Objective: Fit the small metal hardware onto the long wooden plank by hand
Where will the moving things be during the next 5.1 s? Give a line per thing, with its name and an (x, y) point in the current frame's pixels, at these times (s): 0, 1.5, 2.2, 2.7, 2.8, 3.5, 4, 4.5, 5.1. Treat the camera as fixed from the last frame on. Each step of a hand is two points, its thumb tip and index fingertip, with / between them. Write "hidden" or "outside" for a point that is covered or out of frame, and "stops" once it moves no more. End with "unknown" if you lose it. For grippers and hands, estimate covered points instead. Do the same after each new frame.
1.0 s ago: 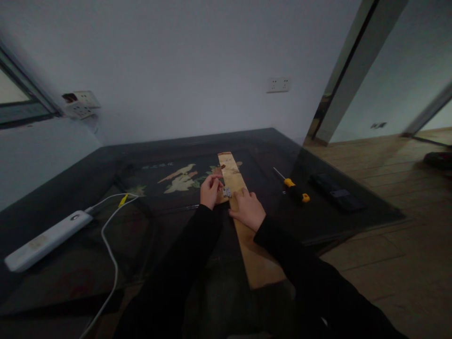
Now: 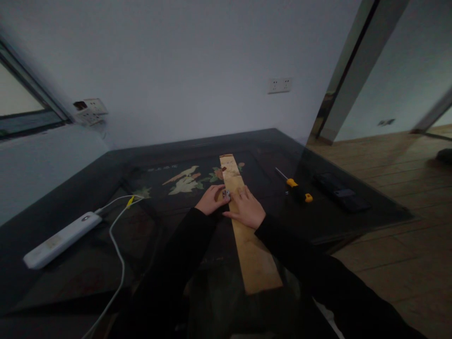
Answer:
right hand: (223, 213)/(231, 193) (226, 199)/(225, 190) stops

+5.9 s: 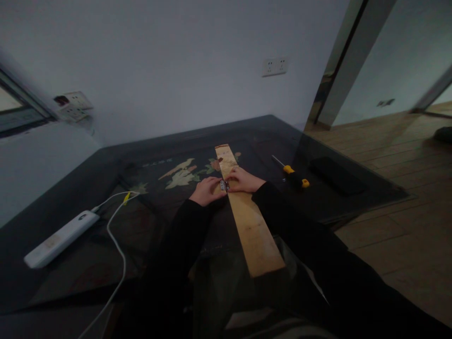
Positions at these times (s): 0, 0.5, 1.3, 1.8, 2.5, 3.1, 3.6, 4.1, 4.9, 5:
small metal hinge: (225, 186) (225, 185) (224, 183) (223, 180) (229, 179) (238, 184) stops
small wooden block: (218, 189) (218, 189) (217, 188) (216, 186) (222, 185) (230, 190) stops
left hand: (226, 194)/(223, 181) (225, 193)/(223, 181) (225, 192)/(223, 179) (225, 189)/(223, 175) (231, 188)/(227, 175) (239, 195)/(235, 180) (239, 199)/(235, 184) (239, 198)/(235, 183) (239, 195)/(234, 181) (239, 195)/(234, 181)
right hand: (228, 191)/(225, 183) (227, 191)/(224, 182) (227, 189)/(222, 181) (226, 185)/(220, 177) (233, 183)/(227, 176) (242, 191)/(234, 181) (240, 193)/(235, 182) (239, 194)/(232, 181) (235, 189)/(231, 182) (235, 188)/(231, 182)

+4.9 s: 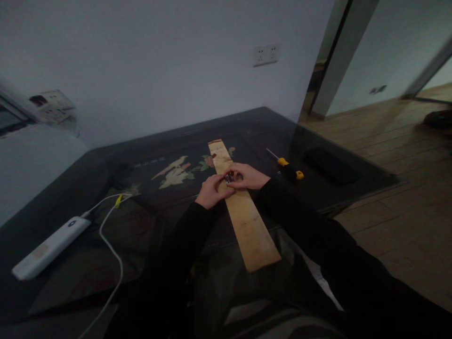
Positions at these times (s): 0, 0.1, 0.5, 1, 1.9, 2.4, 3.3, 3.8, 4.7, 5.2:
small wooden block: (222, 186) (223, 187) (222, 186) (221, 186) (221, 187) (222, 186) (147, 190) (145, 194) stops
left hand: (233, 191)/(228, 177) (233, 190)/(228, 177) (232, 189)/(227, 177) (232, 191)/(227, 179) (231, 192)/(225, 178) (231, 192)/(226, 180) (158, 186)/(148, 179) (157, 187)/(148, 183) (201, 177)/(205, 175) (226, 175)/(226, 182)

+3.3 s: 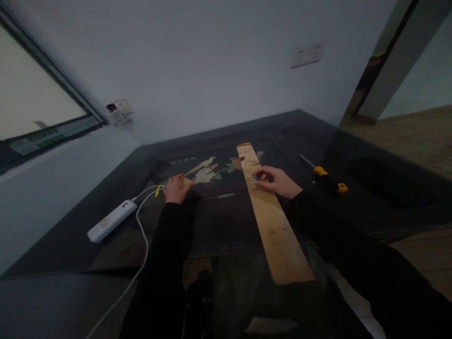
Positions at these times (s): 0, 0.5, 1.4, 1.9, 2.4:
left hand: (191, 182)/(183, 175) (189, 184)/(182, 179) (231, 179)/(234, 177) (257, 180)/(255, 187) (261, 184)/(256, 189)

